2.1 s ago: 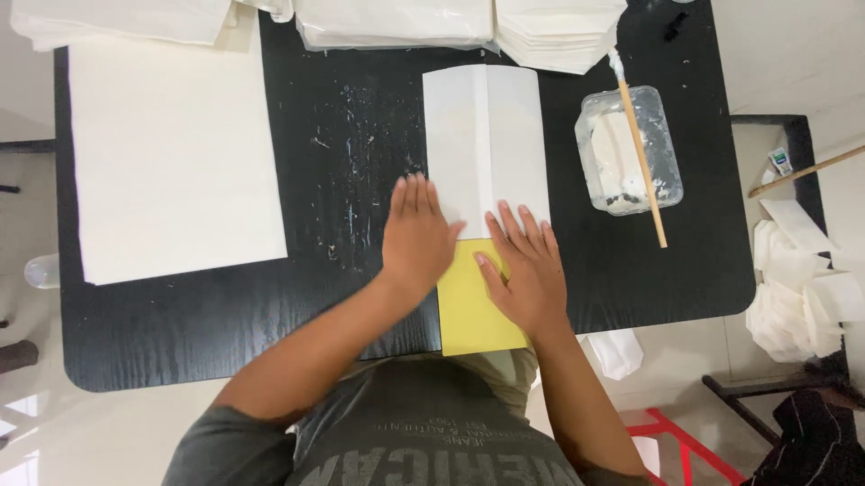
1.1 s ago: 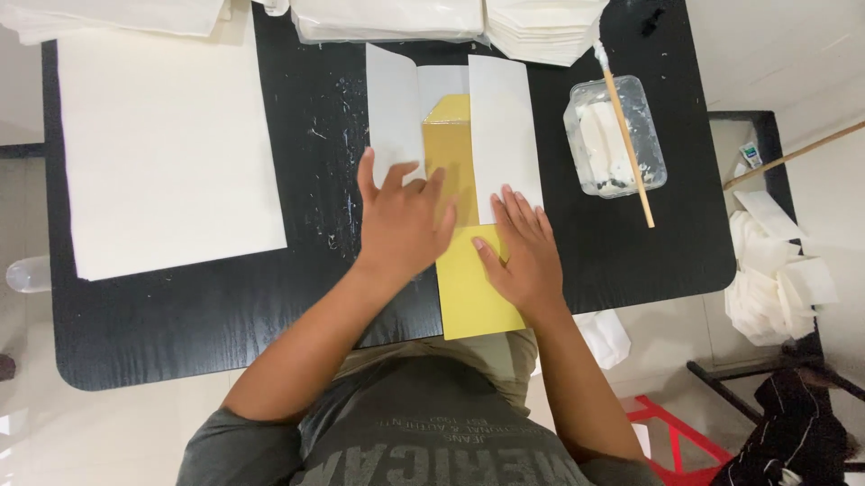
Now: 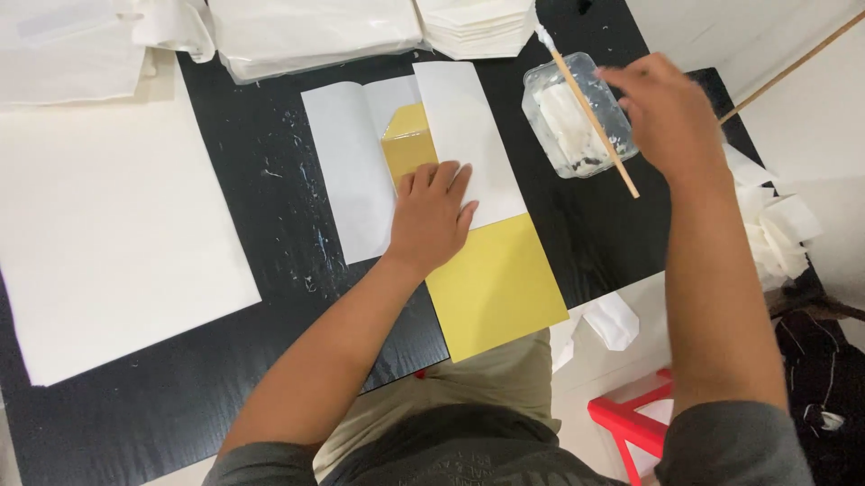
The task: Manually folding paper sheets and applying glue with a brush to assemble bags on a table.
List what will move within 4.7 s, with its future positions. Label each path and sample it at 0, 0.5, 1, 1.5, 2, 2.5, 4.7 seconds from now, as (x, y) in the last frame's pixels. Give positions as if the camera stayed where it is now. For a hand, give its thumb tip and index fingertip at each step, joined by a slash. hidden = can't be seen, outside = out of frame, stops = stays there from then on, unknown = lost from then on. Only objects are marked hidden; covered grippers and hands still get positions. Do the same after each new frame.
wooden glue brush: (588, 112) (698, 68) (700, 60) (652, 67) (669, 64) (548, 96) (448, 156)
left hand: (474, 204)/(466, 171) (474, 205)/(465, 170) (476, 204)/(468, 169) (476, 204)/(464, 164) (477, 205)/(462, 161) (480, 205)/(463, 159) (396, 191)/(442, 147)
right hand: (629, 106)/(601, 72) (667, 45)/(650, 68) (664, 52)/(674, 52) (634, 52)/(655, 39) (694, 64)/(703, 43) (524, 87)/(546, 64) (381, 206)/(391, 204)

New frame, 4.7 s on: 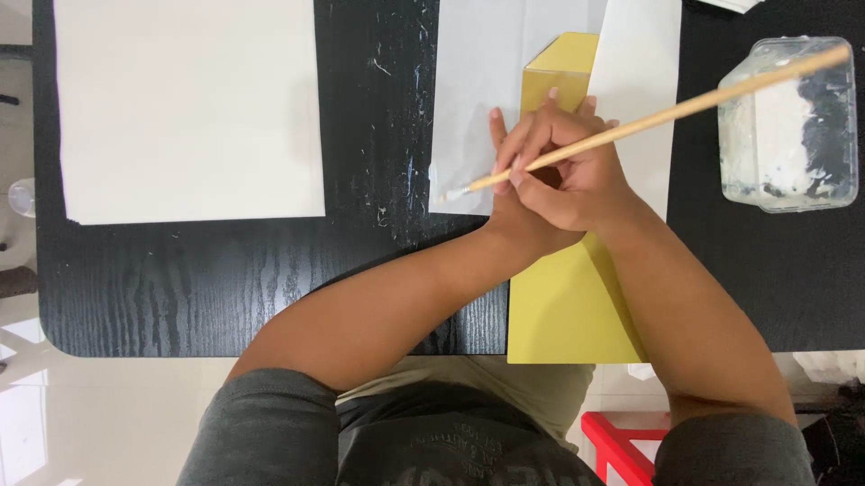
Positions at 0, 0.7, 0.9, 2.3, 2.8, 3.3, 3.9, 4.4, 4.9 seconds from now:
wooden glue brush: (635, 127) (633, 138) (647, 114) (623, 113) (643, 115) (543, 17) (566, 15) (565, 26) (572, 23)
left hand: (527, 144)/(597, 106) (513, 177)/(526, 151) (563, 188)/(582, 125) (543, 150)/(588, 108) (582, 184)/(582, 146) (592, 192)/(604, 131) (597, 189)/(612, 124) stops
right hand: (509, 161)/(524, 163) (507, 159)/(518, 165) (519, 150)/(534, 151) (501, 163)/(515, 168) (519, 129)/(536, 134) (489, 29)/(509, 12) (485, 53)/(503, 40) (495, 64)/(506, 42) (506, 34)/(518, 26)

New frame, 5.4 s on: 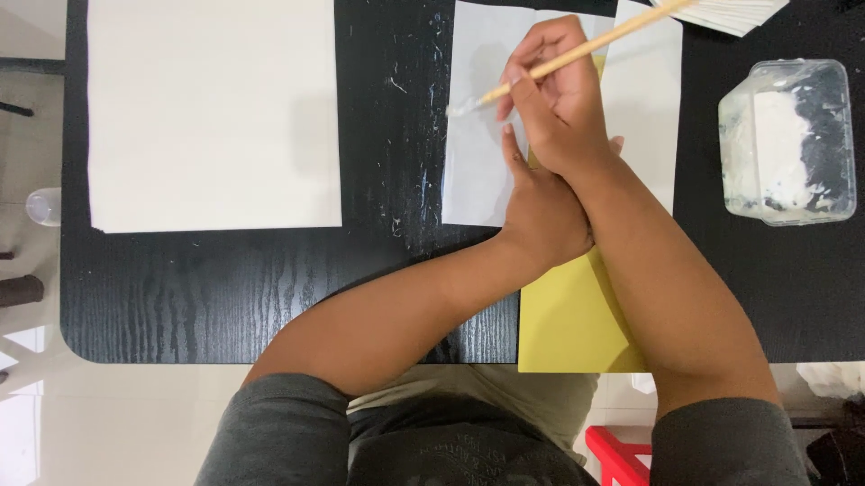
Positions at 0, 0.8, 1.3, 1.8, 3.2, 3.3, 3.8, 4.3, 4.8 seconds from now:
wooden glue brush: (578, 51) (528, 91) (561, 25) (577, 30) (605, 55) (593, 78) (602, 73) (557, 42) (561, 58)
left hand: (607, 202)/(621, 142) (610, 213)/(623, 148) (602, 199)/(621, 137) (598, 205)/(609, 148) (610, 204)/(590, 158) (608, 206)/(594, 155) (612, 205)/(592, 160) (613, 206)/(598, 152) (615, 205)/(603, 147)
right hand: (514, 66)/(521, 59) (479, 132)/(483, 125) (503, 43)/(517, 33) (503, 54)/(517, 53) (494, 72)/(498, 60) (497, 64)/(498, 54) (502, 67)/(501, 59) (502, 65)/(507, 61) (492, 96)/(497, 94)

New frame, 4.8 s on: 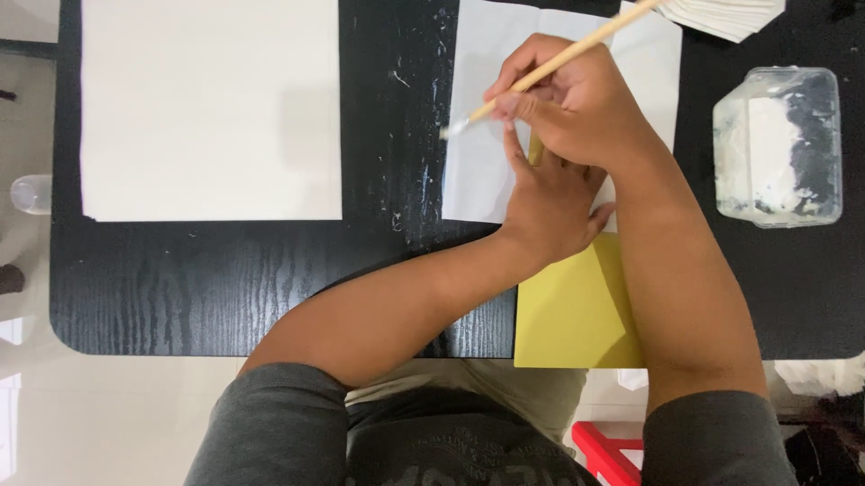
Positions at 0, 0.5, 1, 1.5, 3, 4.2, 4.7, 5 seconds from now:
wooden glue brush: (568, 55) (742, 89) outside (857, 119) outside (535, 15) (529, 18) (525, 20)
left hand: (612, 203)/(601, 145) (607, 206)/(612, 142) (608, 204)/(618, 139) (609, 203)/(618, 139) (600, 204)/(606, 138) stops

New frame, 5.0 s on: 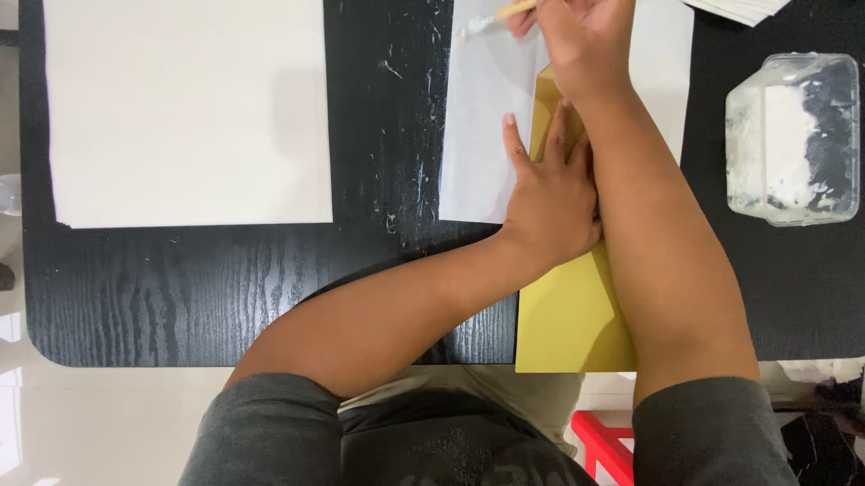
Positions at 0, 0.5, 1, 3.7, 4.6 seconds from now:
wooden glue brush: (527, 4) (560, 25) outside hidden outside
right hand: outside (527, 40)/(524, 49) outside/(516, 17) unknown

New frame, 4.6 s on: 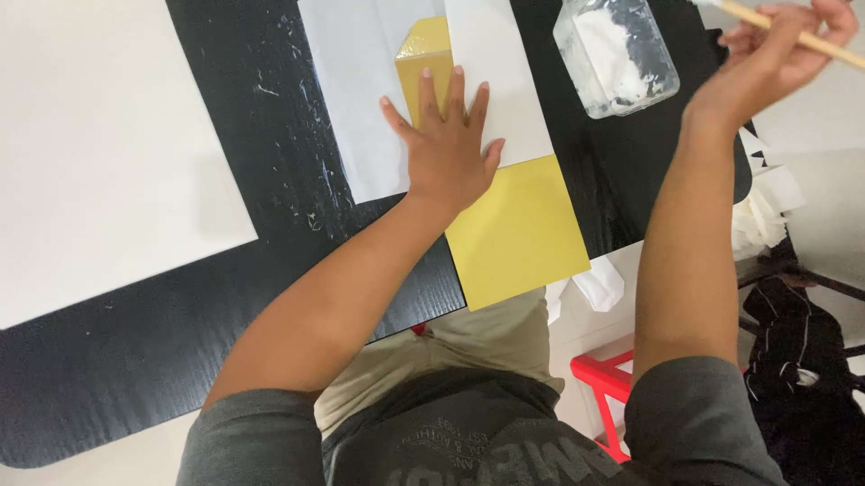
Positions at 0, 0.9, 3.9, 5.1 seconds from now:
wooden glue brush: (797, 35) outside hidden (635, 34)
left hand: (499, 142)/(482, 86) (475, 155)/(473, 96) (503, 139)/(486, 85) (495, 143)/(482, 89)
right hand: (791, 12)/(802, 8) outside unknown

